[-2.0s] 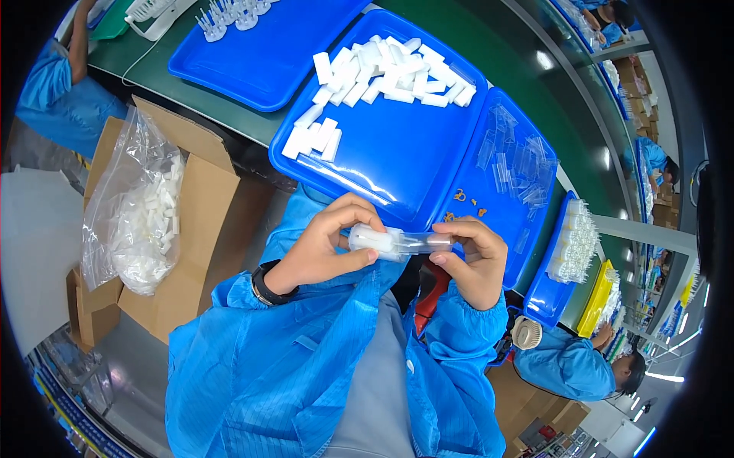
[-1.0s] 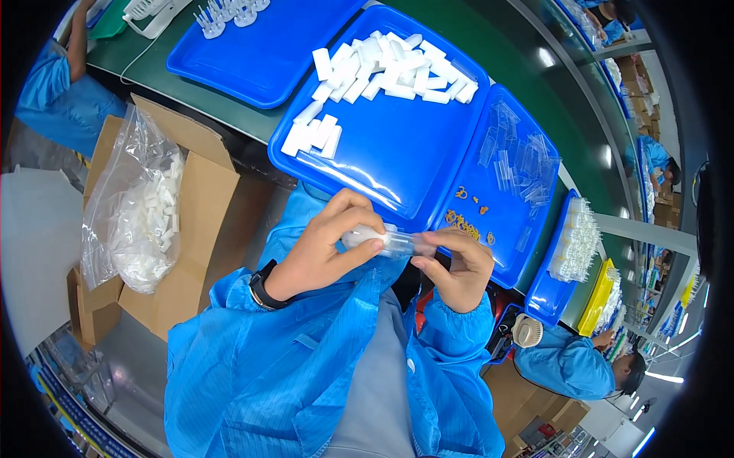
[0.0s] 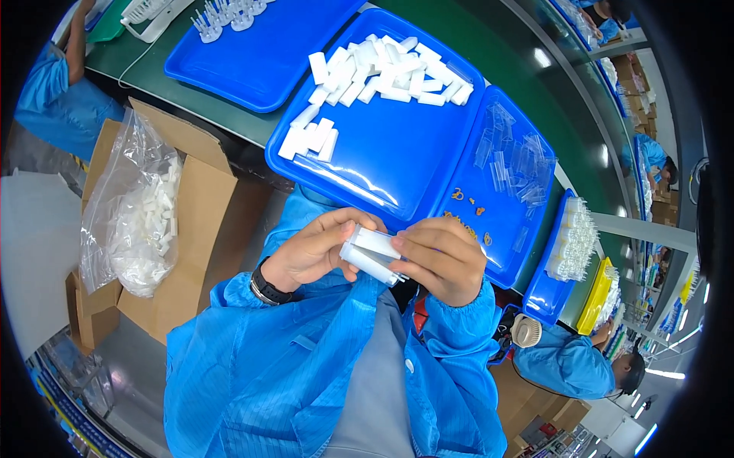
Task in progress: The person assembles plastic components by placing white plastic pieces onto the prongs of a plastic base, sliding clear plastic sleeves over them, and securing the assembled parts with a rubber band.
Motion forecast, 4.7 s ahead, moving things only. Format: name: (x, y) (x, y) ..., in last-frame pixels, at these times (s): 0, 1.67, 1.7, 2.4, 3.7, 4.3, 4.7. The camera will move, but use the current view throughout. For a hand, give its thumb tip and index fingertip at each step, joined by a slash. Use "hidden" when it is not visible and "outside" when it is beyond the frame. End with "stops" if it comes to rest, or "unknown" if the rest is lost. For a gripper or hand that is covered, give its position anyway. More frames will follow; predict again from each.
pronged plastic base with white pieces: (370, 254) (383, 248) (383, 248) (378, 242) (372, 244) (358, 241) (373, 253)
clear plastic sleeve: hidden (415, 244) (414, 244) (408, 242) (401, 243) (402, 237) (379, 239)
left hand: (345, 218)/(369, 225) (378, 264)/(386, 236) (379, 265)/(387, 236) (379, 258)/(383, 235) (375, 249)/(373, 240) (327, 218)/(359, 215) (332, 223)/(371, 227)
right hand: (395, 269)/(398, 245) (414, 259)/(419, 229) (412, 259)/(417, 228) (419, 258)/(426, 244) (405, 262)/(418, 240) (408, 256)/(419, 228) (391, 260)/(397, 234)

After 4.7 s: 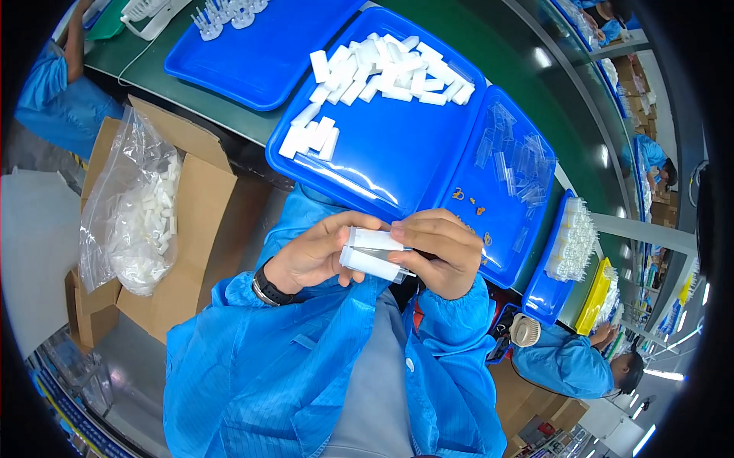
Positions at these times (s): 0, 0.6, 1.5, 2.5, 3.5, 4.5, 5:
pronged plastic base with white pieces: (373, 253) (365, 228) (362, 233) (372, 240) stops
tan rubber band: hidden hidden (487, 236) (489, 234) (476, 226) (385, 244) (437, 242)
left hand: (333, 223)/(371, 227) (354, 236)/(376, 193) (386, 264)/(391, 235) (392, 268)/(397, 243) (390, 269)/(395, 239) (387, 264)/(390, 235) (389, 268)/(391, 240)
right hand: (391, 260)/(397, 235) (489, 214)/(492, 204) (494, 242)/(497, 239) (497, 229)/(500, 224) (493, 233)/(494, 235) (385, 254)/(393, 231) (428, 251)/(448, 249)

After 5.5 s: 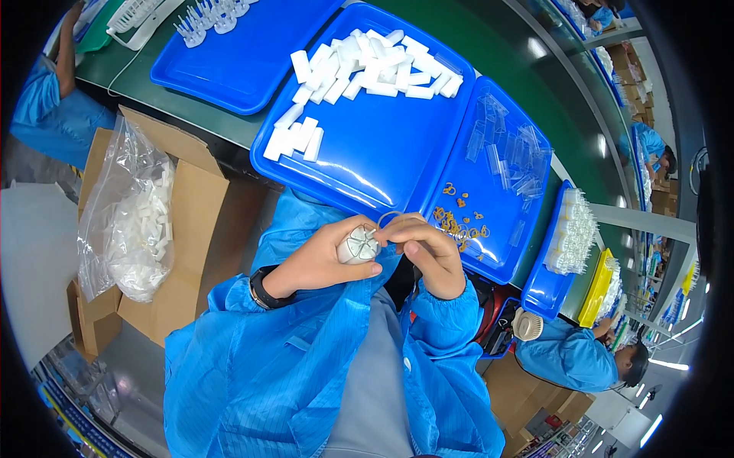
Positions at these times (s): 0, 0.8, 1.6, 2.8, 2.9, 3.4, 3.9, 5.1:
pronged plastic base with white pieces: (359, 245) (358, 244) (337, 231) (351, 246) (345, 248) (356, 235) (352, 229) (354, 245)
tan rubber band: (389, 221) (410, 225) (375, 237) (353, 245) (353, 243) (355, 233) hidden hidden
left hand: (380, 273)/(383, 244) (380, 273)/(382, 244) (358, 272)/(366, 211) (351, 262)/(342, 177) (357, 261)/(344, 177) (358, 252)/(347, 176) (359, 247)/(346, 170) (344, 264)/(364, 222)
right hand: (408, 248)/(392, 238) (428, 227)/(432, 211) (368, 257)/(384, 222) (343, 266)/(344, 234) (343, 263)/(340, 237) (349, 260)/(350, 252) (337, 266)/(338, 254) (344, 268)/(363, 222)

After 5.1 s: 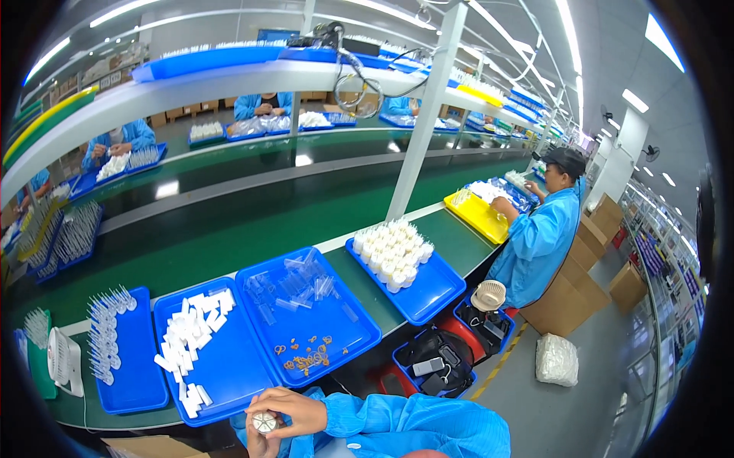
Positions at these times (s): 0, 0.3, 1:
left hand: (276, 434)/(259, 407) (282, 428)/(275, 404) (257, 417)/(273, 397)
right hand: (272, 435)/(250, 407) (283, 438)/(265, 417) (285, 435)/(269, 404)

